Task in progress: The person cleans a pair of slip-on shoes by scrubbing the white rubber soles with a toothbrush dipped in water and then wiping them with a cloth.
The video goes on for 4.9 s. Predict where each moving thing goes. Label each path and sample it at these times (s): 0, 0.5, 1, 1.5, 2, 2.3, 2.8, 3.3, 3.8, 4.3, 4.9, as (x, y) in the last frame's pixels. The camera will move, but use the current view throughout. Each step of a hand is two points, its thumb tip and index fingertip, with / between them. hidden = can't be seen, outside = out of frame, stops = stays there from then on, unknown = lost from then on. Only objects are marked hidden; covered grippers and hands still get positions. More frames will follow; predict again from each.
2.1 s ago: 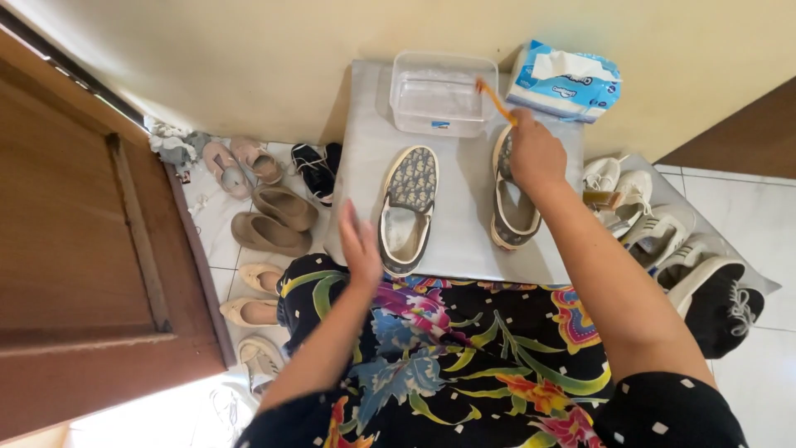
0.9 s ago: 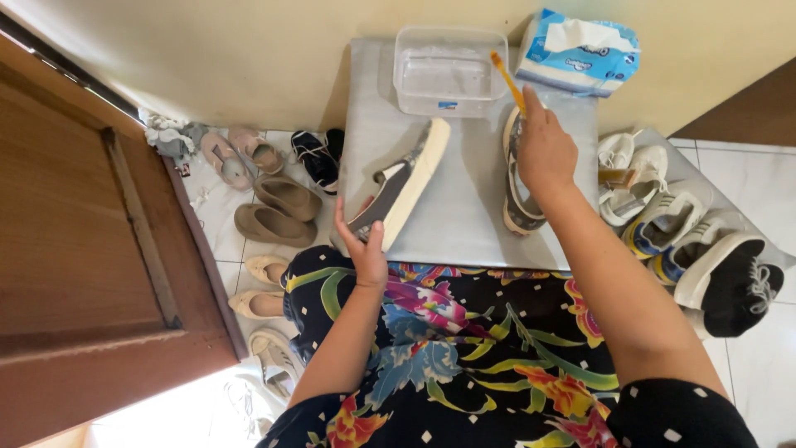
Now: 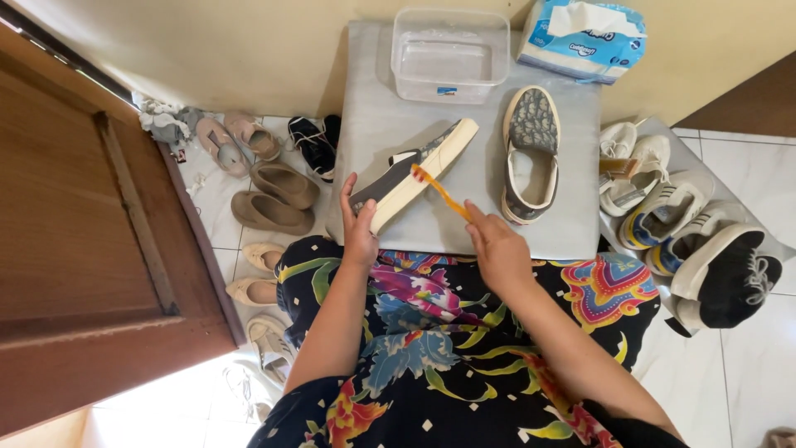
orange toothbrush: (450, 200) (463, 190) (471, 177) (446, 202) (424, 217) (423, 219) (420, 224) (449, 198) (460, 196) (433, 220) (463, 190)
right hand: (470, 229)/(466, 206) (483, 221)/(474, 195) (489, 210)/(485, 184) (466, 232)/(458, 211) (447, 243)/(439, 223) (443, 244)/(435, 228) (442, 247)/(432, 229) (467, 225)/(460, 207) (479, 227)/(474, 206) (454, 252)/(446, 229) (482, 222)/(478, 202)

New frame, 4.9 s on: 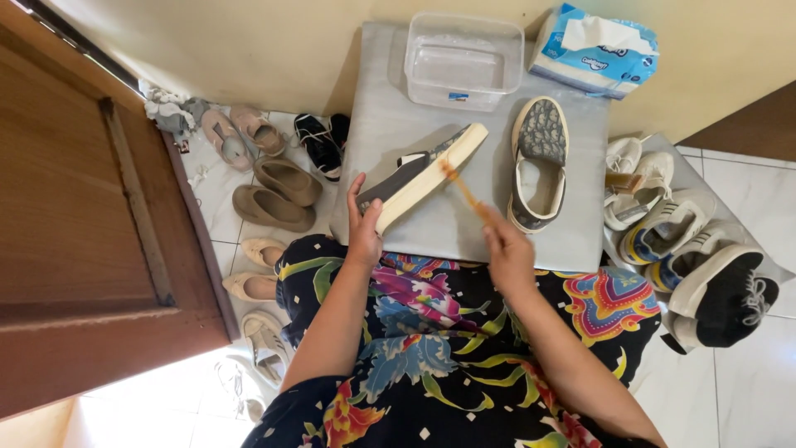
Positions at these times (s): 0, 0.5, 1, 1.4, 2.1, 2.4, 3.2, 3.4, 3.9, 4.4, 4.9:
orange toothbrush: (469, 197) (458, 199) (419, 231) (422, 227) (461, 205) (456, 203) (465, 202) (447, 216) (446, 218) (463, 202) (460, 203)
right hand: (487, 230)/(484, 209) (477, 230)/(469, 210) (440, 261)/(432, 240) (444, 256)/(435, 234) (475, 238)/(467, 216) (475, 232)/(468, 210) (484, 232)/(478, 214) (464, 245)/(456, 227) (462, 246)/(456, 222) (483, 231)/(476, 211) (475, 236)/(471, 211)

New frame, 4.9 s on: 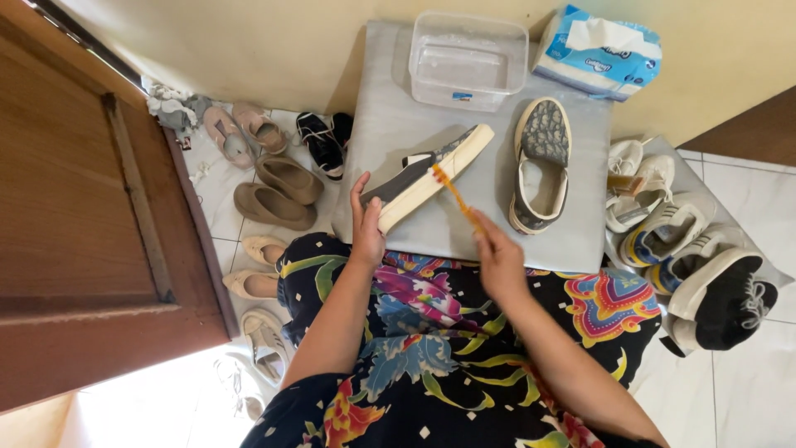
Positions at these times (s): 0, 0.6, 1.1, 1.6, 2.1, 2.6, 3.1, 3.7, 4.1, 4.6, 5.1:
orange toothbrush: (461, 204) (418, 242) (469, 207) (474, 192) (459, 206) (474, 195) (471, 199) (439, 220) (429, 227) (470, 202) (494, 177)
right hand: (476, 237)/(472, 212) (438, 265)/(429, 246) (486, 239)/(483, 222) (492, 229)/(488, 206) (472, 237)/(468, 213) (490, 225)/(488, 203) (481, 233)/(478, 210) (458, 248)/(452, 227) (448, 257)/(441, 234) (491, 234)/(485, 218) (509, 214)/(506, 187)

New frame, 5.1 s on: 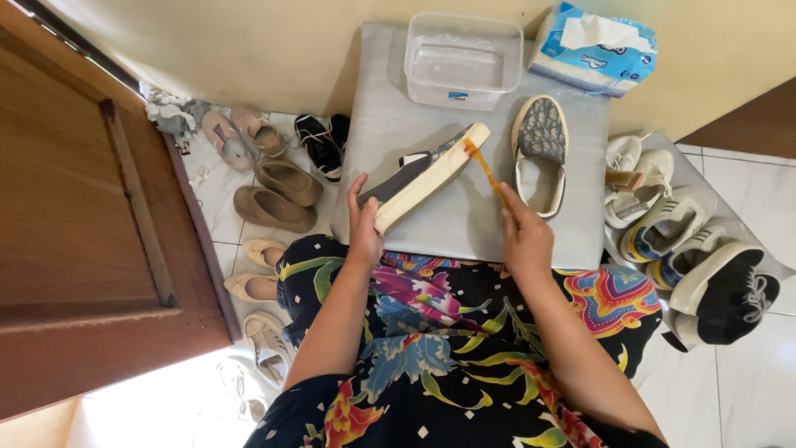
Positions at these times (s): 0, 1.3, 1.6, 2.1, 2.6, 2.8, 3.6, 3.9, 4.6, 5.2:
grey patterned slip-on shoe: (422, 173) (392, 195) (390, 197) (389, 197) (391, 199) (390, 198) (388, 197) (389, 197) (390, 199) (392, 206)
orange toothbrush: (490, 177) (447, 210) (455, 208) (456, 206) (479, 186) (451, 207) (427, 223) (459, 200) (477, 191) (481, 206)
left hand: (374, 196)/(363, 175) (364, 234)/(330, 195) (359, 234)/(327, 196) (357, 235)/(324, 198) (358, 236)/(325, 197) (357, 235)/(325, 197) (357, 234)/(324, 195) (357, 235)/(324, 195) (356, 235)/(326, 198) (358, 236)/(329, 203)
right hand: (506, 213)/(502, 186) (468, 246)/(457, 219) (472, 243)/(459, 217) (473, 240)/(459, 215) (495, 223)/(487, 195) (469, 245)/(458, 218) (454, 255)/(437, 231) (474, 235)/(463, 208) (489, 225)/(480, 198) (497, 238)/(483, 211)

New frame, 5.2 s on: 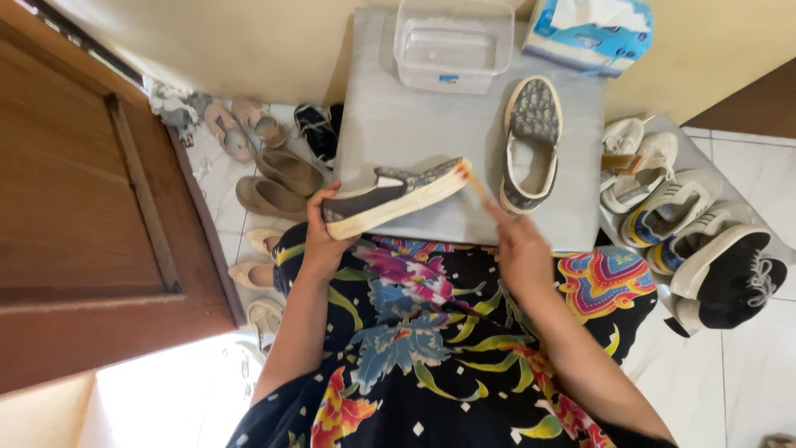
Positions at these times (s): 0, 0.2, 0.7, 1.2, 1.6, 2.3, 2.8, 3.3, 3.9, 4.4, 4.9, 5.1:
orange toothbrush: (484, 197) (462, 213) (480, 202) (488, 199) (459, 211) (462, 205) (463, 199) (481, 184) (449, 204) (481, 182) (458, 199) (473, 188)
right hand: (501, 229)/(486, 202) (481, 246)/(466, 221) (496, 237)/(483, 211) (493, 234)/(490, 206) (473, 246)/(463, 222) (476, 241)/(466, 216) (479, 236)/(470, 211) (490, 222)/(486, 194) (467, 239)/(455, 214) (495, 221)/(486, 197) (474, 233)/(462, 206) (486, 223)/(476, 198)

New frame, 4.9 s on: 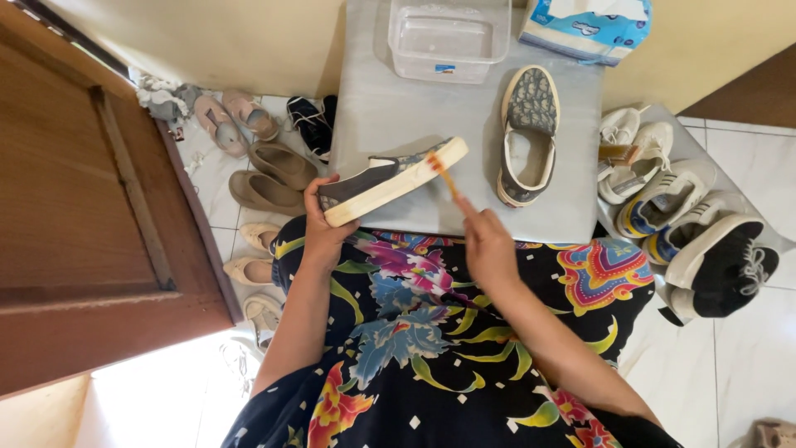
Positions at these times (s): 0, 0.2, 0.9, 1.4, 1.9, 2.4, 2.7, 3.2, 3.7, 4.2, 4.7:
orange toothbrush: (454, 189) (470, 177) (458, 184) (481, 172) (460, 184) (470, 176) (455, 186) (471, 187) (476, 189) (475, 179) (427, 209)
left hand: (359, 222)/(324, 181) (358, 223)/(324, 183) (359, 222)/(324, 182) (360, 222)/(323, 181) (359, 222)/(324, 182) (360, 222)/(325, 182) (361, 221)/(327, 182) (361, 225)/(329, 185) (364, 224)/(333, 181) (373, 224)/(338, 180) (380, 222)/(342, 181)
right hand: (471, 222)/(458, 195) (483, 212)/(472, 187) (471, 218)/(459, 202) (489, 211)/(481, 180) (474, 224)/(466, 199) (483, 211)/(472, 189) (472, 223)/(460, 199) (479, 212)/(474, 189) (487, 228)/(479, 200) (483, 217)/(475, 188) (448, 244)/(434, 224)

